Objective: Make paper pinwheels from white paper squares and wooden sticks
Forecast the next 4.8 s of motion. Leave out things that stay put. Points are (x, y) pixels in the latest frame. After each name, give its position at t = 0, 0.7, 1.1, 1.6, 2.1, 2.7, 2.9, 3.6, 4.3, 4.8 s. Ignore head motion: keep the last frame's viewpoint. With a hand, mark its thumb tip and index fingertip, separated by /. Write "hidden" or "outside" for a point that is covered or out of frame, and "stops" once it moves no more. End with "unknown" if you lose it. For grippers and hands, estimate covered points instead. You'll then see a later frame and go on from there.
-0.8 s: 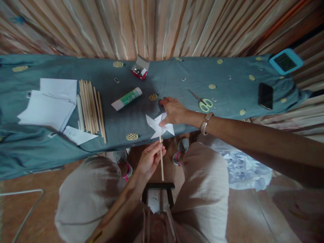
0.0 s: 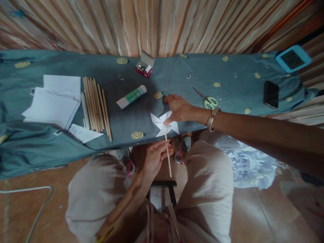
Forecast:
white paper pinwheel on a wooden stick: (165, 126) (165, 126) (162, 125) (179, 78) (172, 76) (173, 74) (181, 79) (185, 84) (185, 82) (190, 89)
left hand: (171, 142)/(169, 142) (172, 142)/(170, 142) (170, 142)/(169, 140) (184, 103)/(183, 103) (179, 96)/(176, 98) (179, 101)/(174, 102) (183, 107)/(178, 108) (186, 111)/(179, 112) (185, 111)/(179, 110) (186, 117)/(181, 117)
right hand: (166, 124)/(164, 104) (165, 125)/(162, 105) (168, 112)/(171, 96) (197, 92)/(187, 98) (171, 116)/(169, 118) (183, 102)/(180, 106) (205, 84)/(202, 82) (198, 86)/(195, 84) (202, 88)/(189, 89) (205, 80)/(200, 83)

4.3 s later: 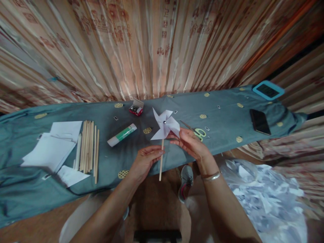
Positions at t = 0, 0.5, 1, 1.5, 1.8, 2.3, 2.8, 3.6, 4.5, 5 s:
white paper pinwheel on a wooden stick: (165, 126) (170, 131) (171, 131) (170, 131) (168, 130) (165, 129) (164, 127) (161, 125) (164, 128) (174, 137)
left hand: (166, 152)/(164, 149) (169, 157)/(167, 155) (169, 157)/(167, 155) (168, 157)/(166, 154) (167, 155)/(165, 153) (166, 154)/(164, 151) (164, 152)/(162, 150) (160, 150)/(158, 147) (161, 153)/(160, 151) (168, 163)/(166, 159)
right hand: (177, 132)/(170, 130) (181, 124)/(179, 124) (179, 126)/(182, 128) (177, 127)/(179, 128) (177, 127)/(178, 128) (173, 128)/(173, 126) (170, 131)/(170, 130) (171, 130)/(170, 137) (185, 123)/(179, 126) (185, 129)/(181, 129)

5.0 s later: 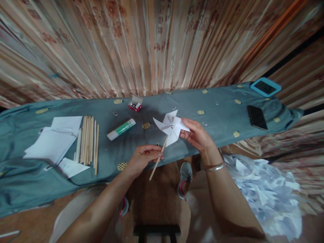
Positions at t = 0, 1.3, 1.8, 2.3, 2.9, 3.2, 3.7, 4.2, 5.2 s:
white paper pinwheel on a wooden stick: (171, 130) (172, 130) (170, 130) (167, 127) (160, 122) (156, 119) (152, 118) (160, 124) (158, 123)
left hand: (166, 154)/(163, 151) (166, 155)/(164, 152) (166, 155)/(164, 152) (163, 152)/(162, 149) (157, 147)/(156, 144) (154, 144)/(153, 141) (151, 143)/(151, 140) (156, 149)/(155, 147) (154, 148)/(153, 145)
right hand: (181, 120)/(178, 122) (174, 125)/(173, 125) (173, 126)/(171, 126) (173, 124)/(171, 121) (170, 121)/(172, 123) (163, 125)/(165, 128) (169, 121)/(169, 128) (171, 117)/(171, 116) (169, 119)/(170, 120)

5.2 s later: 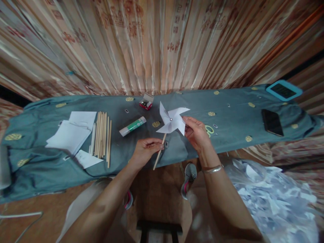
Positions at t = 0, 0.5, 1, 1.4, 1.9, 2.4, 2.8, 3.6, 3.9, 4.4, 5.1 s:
white paper pinwheel on a wooden stick: (171, 122) (170, 120) (167, 118) (166, 116) (161, 115) (171, 124) (170, 123) (168, 122) (167, 121) (163, 119) (164, 120)
left hand: (166, 146)/(164, 143) (167, 143)/(164, 140) (164, 142)/(162, 138) (163, 141)/(162, 138) (163, 140)/(160, 137) (167, 147)/(165, 145) (167, 147)/(165, 145) (165, 146)/(164, 144) (164, 146)/(163, 143) (163, 144)/(161, 141) (162, 146)/(160, 143)
right hand: (183, 118)/(183, 119) (180, 121)/(181, 122) (175, 123)/(176, 124) (171, 124)/(172, 125) (175, 122)/(172, 124) (183, 115)/(180, 117) (181, 118)/(179, 119) (176, 122)/(178, 122) (174, 124)/(177, 123) (171, 125)/(172, 124) (184, 117)/(181, 119)

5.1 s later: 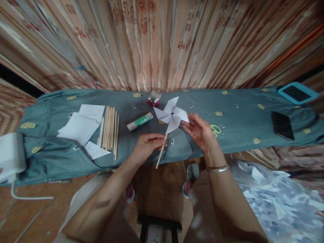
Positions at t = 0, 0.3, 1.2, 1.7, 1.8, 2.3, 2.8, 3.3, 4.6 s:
white paper pinwheel on a wooden stick: (172, 116) (175, 121) (171, 117) (170, 116) (170, 116) (169, 115) (169, 116) (173, 119) (178, 122)
left hand: (169, 141)/(167, 139) (172, 145)/(169, 142) (170, 141)/(167, 138) (169, 140)/(166, 137) (169, 140)/(166, 137) (168, 140)/(166, 137) (168, 140)/(165, 137) (171, 144)/(168, 142) (175, 146)/(173, 144)
right hand: (192, 114)/(189, 116) (187, 117)/(189, 118) (181, 120)/(183, 120) (178, 121)/(180, 122) (177, 121)/(179, 122) (175, 122)/(177, 124) (172, 123)/(173, 126) (194, 112)/(192, 114) (188, 118)/(189, 118)

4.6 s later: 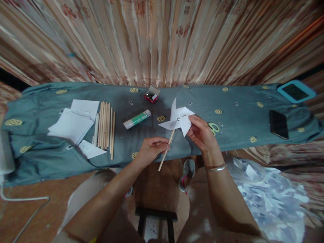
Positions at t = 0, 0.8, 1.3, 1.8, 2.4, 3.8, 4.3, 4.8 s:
white paper pinwheel on a wooden stick: (178, 122) (176, 119) (175, 118) (177, 118) (160, 105) hidden hidden (239, 90)
left hand: (174, 147)/(171, 144) (172, 144)/(170, 141) (172, 143)/(169, 140) (175, 144)/(171, 141) (167, 135)/(164, 132) (189, 152)/(189, 146) (179, 149)/(180, 147) (178, 149)/(180, 147)
right hand: (188, 117)/(188, 117) (184, 120)/(185, 120) (178, 124)/(179, 122) (178, 127)/(177, 125) (167, 151)/(167, 147) unknown

